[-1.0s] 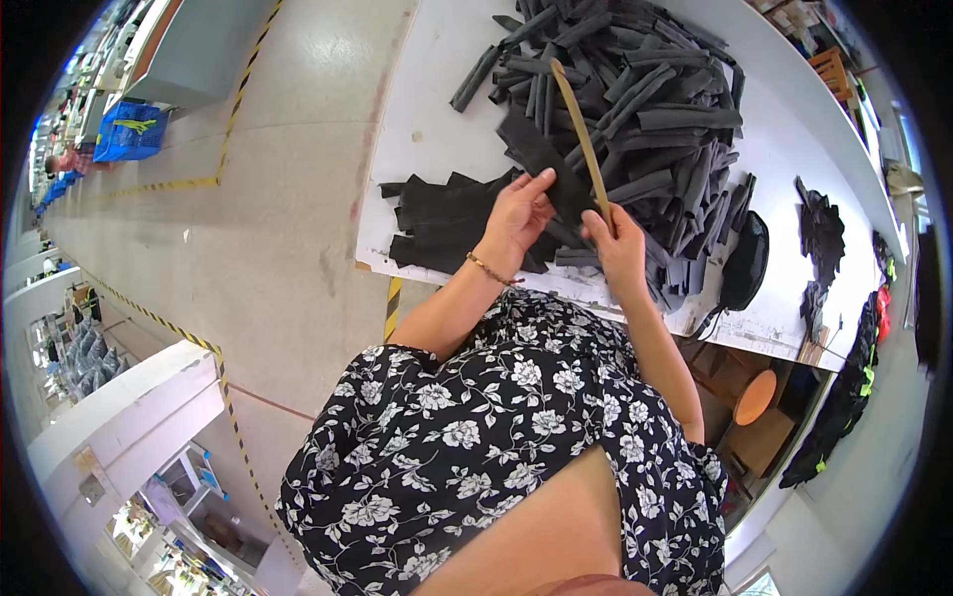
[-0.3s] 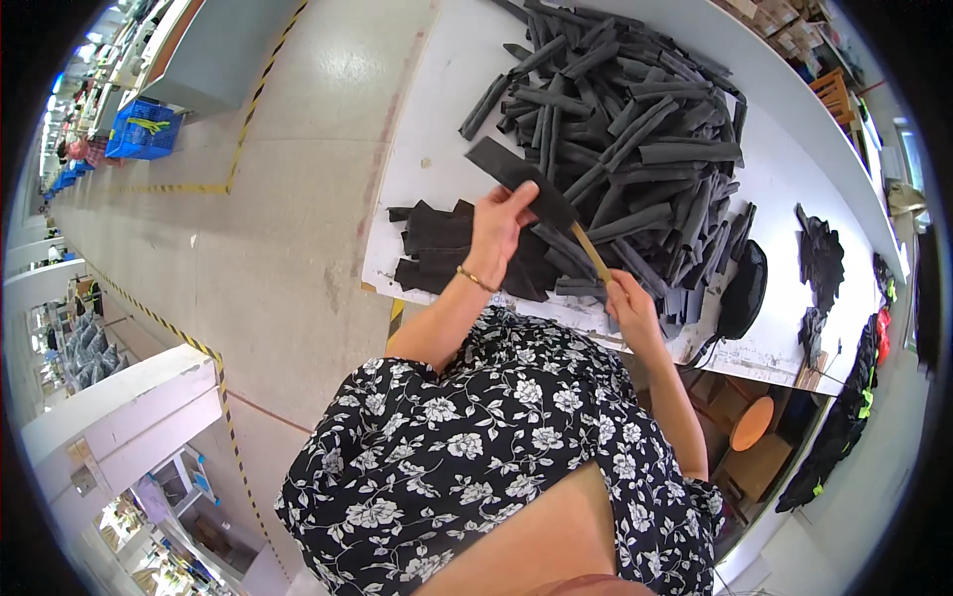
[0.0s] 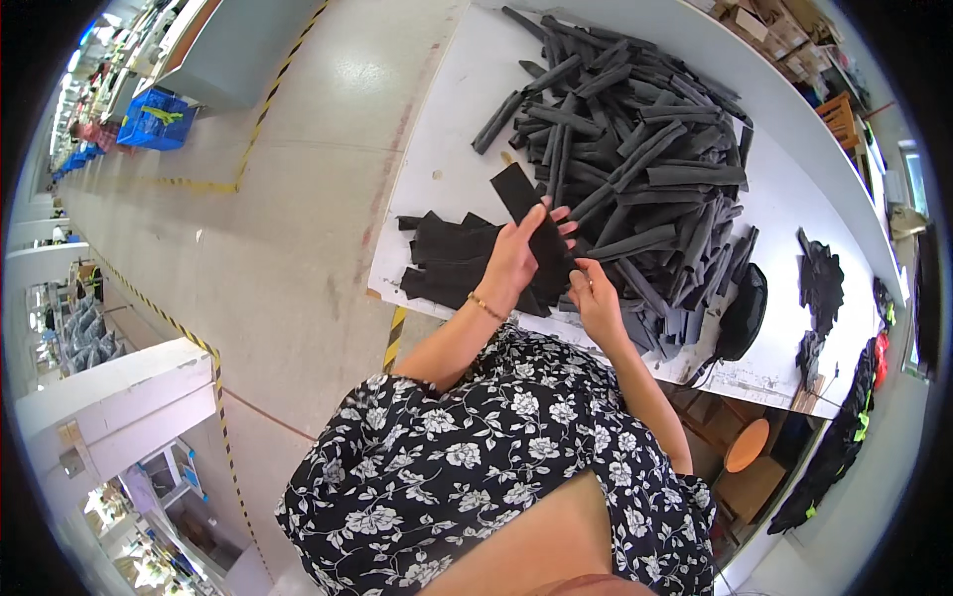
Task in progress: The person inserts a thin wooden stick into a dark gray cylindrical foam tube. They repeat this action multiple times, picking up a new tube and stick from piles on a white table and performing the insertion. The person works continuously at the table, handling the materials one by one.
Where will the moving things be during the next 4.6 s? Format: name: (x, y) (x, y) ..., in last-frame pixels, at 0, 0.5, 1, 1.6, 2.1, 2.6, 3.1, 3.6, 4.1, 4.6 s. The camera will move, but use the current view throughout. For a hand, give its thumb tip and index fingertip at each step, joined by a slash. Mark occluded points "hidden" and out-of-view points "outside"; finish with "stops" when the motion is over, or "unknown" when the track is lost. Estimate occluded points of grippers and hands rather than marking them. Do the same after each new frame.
thin wooden stick: (578, 267) (562, 277) (587, 267) (575, 305) (588, 298) (518, 248) (683, 156) (636, 151) (607, 147) (745, 136)
dark gray fabric tube: (535, 221) (537, 218) (558, 198) (497, 195) (474, 158) (556, 299) (648, 238) (625, 254) (611, 246) (673, 170)
left hand: (548, 213)/(556, 209) (534, 178)/(542, 184) (526, 174)/(563, 180) (471, 130)/(480, 135) (430, 118)/(436, 121) (477, 138)/(490, 147) (620, 239)/(623, 238) (612, 236)/(607, 228) (599, 223)/(597, 222) (514, 279)/(510, 273)
right hand: (574, 275)/(574, 265) (578, 319)/(572, 312) (603, 321)/(590, 323) (608, 380)/(600, 391) (613, 377)/(614, 363) (557, 330)/(564, 313) (646, 247)/(651, 256) (630, 234)/(629, 239) (607, 228)/(614, 227) (727, 194)/(736, 194)

